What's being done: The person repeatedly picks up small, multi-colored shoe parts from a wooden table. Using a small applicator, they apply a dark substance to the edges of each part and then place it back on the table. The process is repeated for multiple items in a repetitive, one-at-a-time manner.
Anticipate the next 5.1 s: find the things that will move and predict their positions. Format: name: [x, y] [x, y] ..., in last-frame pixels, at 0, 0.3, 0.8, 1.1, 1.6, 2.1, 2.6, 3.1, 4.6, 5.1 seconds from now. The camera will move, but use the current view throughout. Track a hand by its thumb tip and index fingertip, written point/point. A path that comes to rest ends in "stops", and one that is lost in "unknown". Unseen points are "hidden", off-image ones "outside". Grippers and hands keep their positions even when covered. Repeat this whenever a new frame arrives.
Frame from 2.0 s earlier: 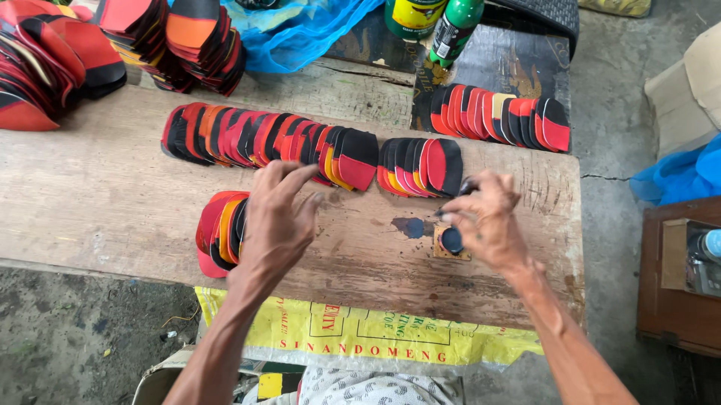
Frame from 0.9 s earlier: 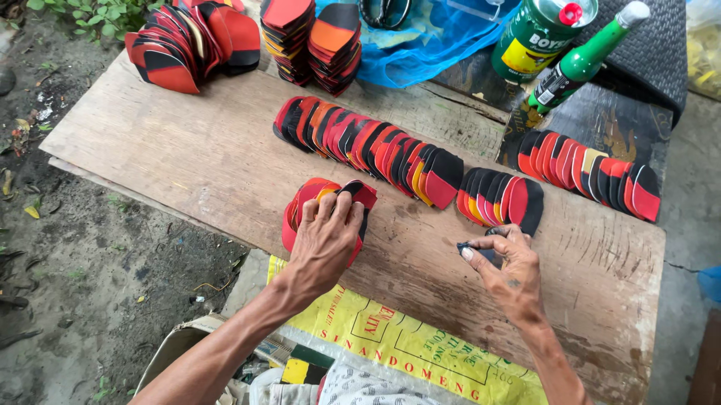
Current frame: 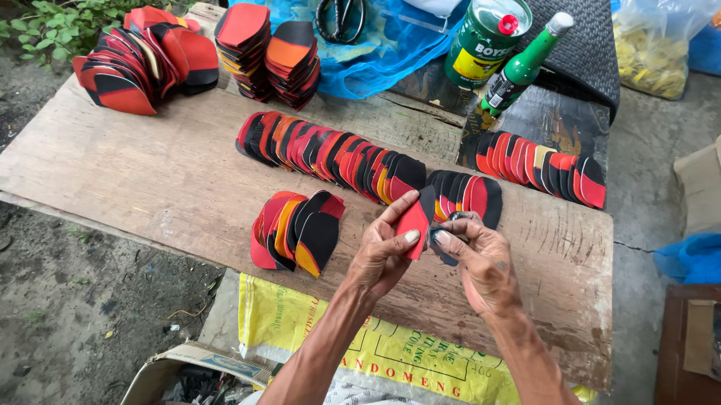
small dark applicator: [435, 234] [438, 233] [440, 229] [430, 250] [455, 244] [488, 263] [490, 265] [448, 252] [478, 231] [464, 251]
red shoe part with black tip: [416, 223] [421, 226] [423, 226] [420, 217] [416, 227] [416, 243] [417, 243] [431, 244] [434, 265] [434, 259]
left hand: [414, 236]/[416, 193] [420, 241]/[423, 196] [422, 241]/[425, 197] [421, 234]/[422, 190] [414, 233]/[415, 204] [418, 241]/[421, 219] [417, 241]/[422, 219] [432, 247]/[439, 217] [431, 275]/[448, 238] [434, 267]/[449, 230]
right hand: [443, 242]/[441, 234] [444, 242]/[445, 233] [446, 235]/[445, 230] [434, 256]/[435, 250] [461, 252]/[461, 243] [504, 269]/[493, 265] [503, 272]/[493, 261] [453, 260]/[454, 255] [484, 239]/[483, 233] [470, 257]/[470, 252]

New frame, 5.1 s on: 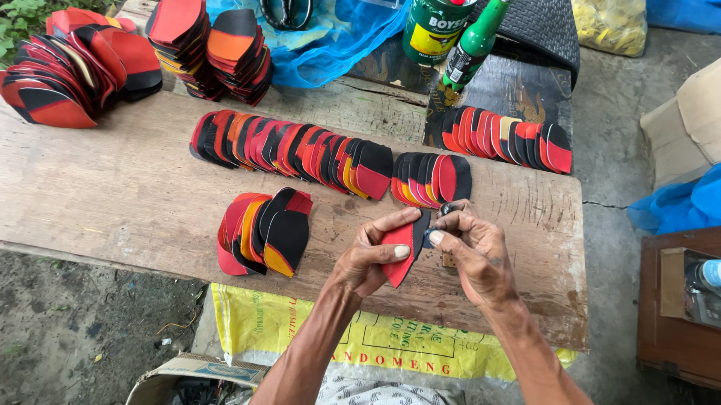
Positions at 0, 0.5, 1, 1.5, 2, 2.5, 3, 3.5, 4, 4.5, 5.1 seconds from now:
small dark applicator: [430, 234] [422, 238] [422, 235] [451, 239] [519, 233] [464, 237] [461, 239] [458, 241] [455, 243] [461, 245] [432, 250]
red shoe part with black tip: [403, 245] [403, 236] [403, 224] [401, 211] [476, 181] [457, 181] stops
black shoe part with yellow corner: [286, 242] [286, 242] [286, 242] [286, 242] [286, 242] [286, 242] [286, 242] [305, 234] [319, 248] [352, 246] [411, 233]
left hand: [402, 254]/[415, 214] [404, 243]/[411, 202] [402, 245]/[408, 191] [405, 225]/[394, 178] [469, 181]/[475, 156] [426, 181]/[428, 153] [287, 256]/[289, 210] [286, 250]/[306, 217] [326, 252]/[324, 224] [360, 256]/[360, 229] [407, 258]/[412, 208]
right hand: [436, 239]/[436, 235] [426, 244]/[428, 242] [427, 241]/[427, 236] [455, 252]/[455, 246] [521, 243]/[527, 235] [466, 244]/[468, 232] [426, 237]/[429, 227] [421, 237]/[420, 229] [465, 251]/[458, 241] [474, 255]/[465, 245] [440, 258]/[440, 248]

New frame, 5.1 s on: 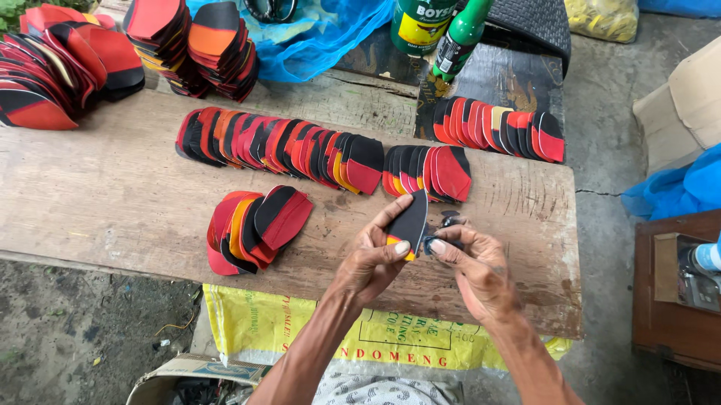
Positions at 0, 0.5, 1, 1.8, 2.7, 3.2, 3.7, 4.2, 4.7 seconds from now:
small dark applicator: [429, 242] [427, 252] [432, 245] [429, 247] [438, 232] [445, 223] [450, 221] [447, 224] [437, 237]
black shoe part with yellow corner: [408, 225] [412, 222] [413, 225] [413, 227] [414, 245] [414, 248] [414, 251] [415, 250] [414, 240]
left hand: [405, 250]/[409, 200] [411, 244]/[413, 196] [414, 248]/[413, 198] [413, 243]/[416, 201] [412, 255]/[420, 219] [409, 262]/[421, 227] [410, 266]/[422, 229] [410, 264]/[424, 228] [415, 250]/[421, 209]
right hand: [438, 249]/[438, 240] [431, 260]/[430, 254] [435, 251]/[435, 245] [434, 255]/[435, 248] [443, 238]/[445, 232] [452, 230]/[452, 225] [456, 225]/[455, 222] [455, 227]/[456, 222] [443, 245]/[442, 236]

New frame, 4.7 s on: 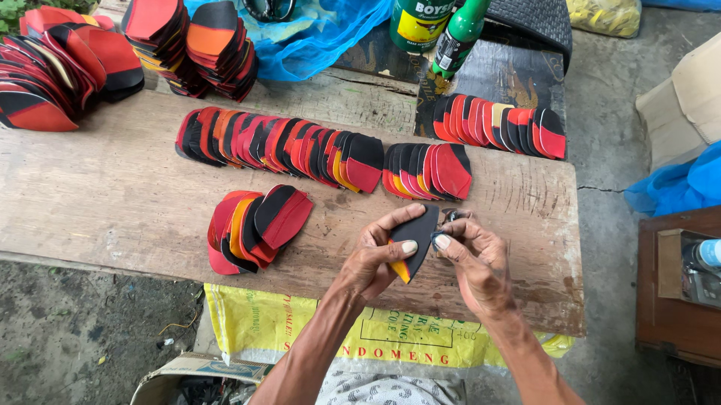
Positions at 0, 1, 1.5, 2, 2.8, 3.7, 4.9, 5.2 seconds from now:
small dark applicator: [436, 236] [481, 212] [483, 221] hidden hidden [459, 230] [438, 245] [438, 253]
black shoe part with yellow corner: [413, 240] [435, 169] [467, 170] [459, 173] stops
red shoe part with black side: [284, 216] [284, 216] [284, 216] [289, 215] [297, 212] [356, 229] [424, 222] [420, 219]
left hand: [414, 250]/[420, 209] [430, 179]/[431, 145] [461, 188]/[464, 162] [314, 198]/[320, 169] [288, 209]/[299, 190] [362, 235]/[364, 208] [426, 239]/[426, 195] [422, 234]/[422, 193]
right hand: [442, 244]/[441, 236] [481, 220]/[487, 208] [484, 228]/[489, 217] [428, 229]/[427, 220] [425, 237]/[410, 236] [473, 237]/[461, 232] [443, 252]/[442, 247] [439, 262]/[442, 255]

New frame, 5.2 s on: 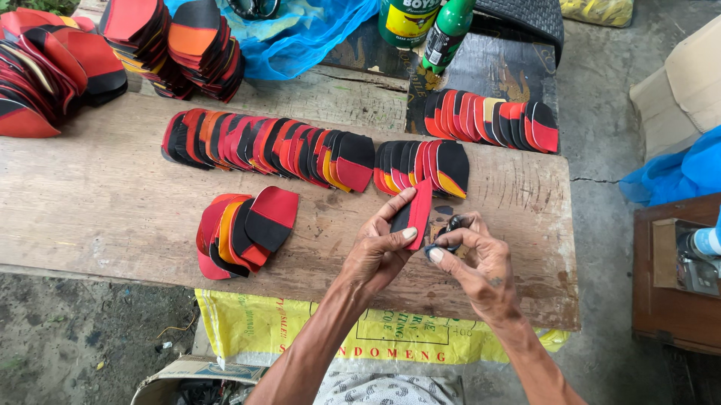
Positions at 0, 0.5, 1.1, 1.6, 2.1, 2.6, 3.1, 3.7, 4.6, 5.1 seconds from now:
small dark applicator: [430, 251] [440, 226] [449, 216] [453, 212] [432, 240] [456, 210] [446, 217] [417, 251] [464, 241] [434, 223]
red shoe part with black side: [412, 216] [417, 227] [415, 242] [411, 242] [410, 237] [412, 242] [414, 239] [406, 223] [461, 169] [465, 170]
left hand: [413, 232]/[413, 190] [414, 250]/[419, 200] [407, 268]/[419, 216] [402, 268]/[416, 217] [403, 262]/[414, 210] [400, 269]/[418, 217] [405, 263]/[417, 213] [405, 245]/[408, 199] [459, 184]/[461, 153] [313, 204]/[313, 168]
right hand: [432, 259]/[435, 253] [445, 230]/[446, 227] [454, 223]/[455, 217] [457, 221]/[457, 215] [436, 246]/[437, 242] [462, 217]/[461, 212] [453, 224]/[451, 219] [420, 256]/[421, 253] [466, 249]/[473, 243] [438, 230]/[437, 219]

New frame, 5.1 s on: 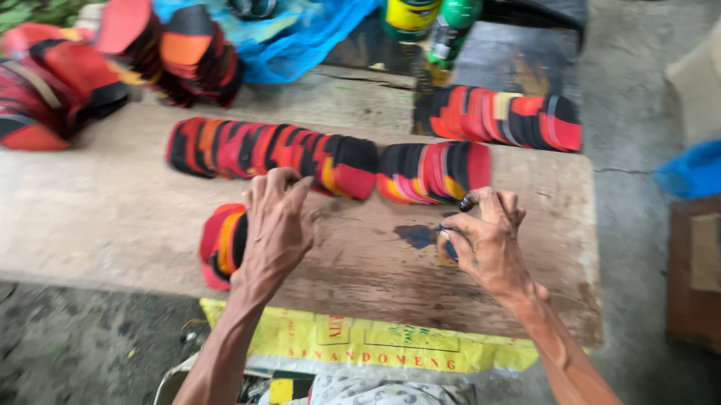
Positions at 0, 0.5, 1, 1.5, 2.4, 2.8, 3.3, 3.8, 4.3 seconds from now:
small dark applicator: [443, 230] [449, 235] [455, 240] [460, 246] [462, 244] [445, 245] [440, 250] [426, 267] [434, 259]
half red, half black shoe part: [276, 227] [279, 227] [285, 225] [352, 250] [387, 251] [407, 242] stops
left hand: [316, 212]/[314, 176] [264, 247]/[272, 203] [279, 220]/[275, 207] [365, 255]/[366, 221] [396, 262]/[397, 222] [414, 259]/[417, 210] [419, 262]/[422, 213] [414, 250]/[417, 207] [416, 258]/[418, 210]
right hand: [447, 237]/[446, 226] [426, 240]/[423, 229] [421, 245]/[418, 235] [470, 253]/[462, 243] [465, 255]/[463, 244] [450, 255]/[451, 245] [445, 260]/[445, 251] [429, 276]/[431, 268] [438, 268]/[441, 261]

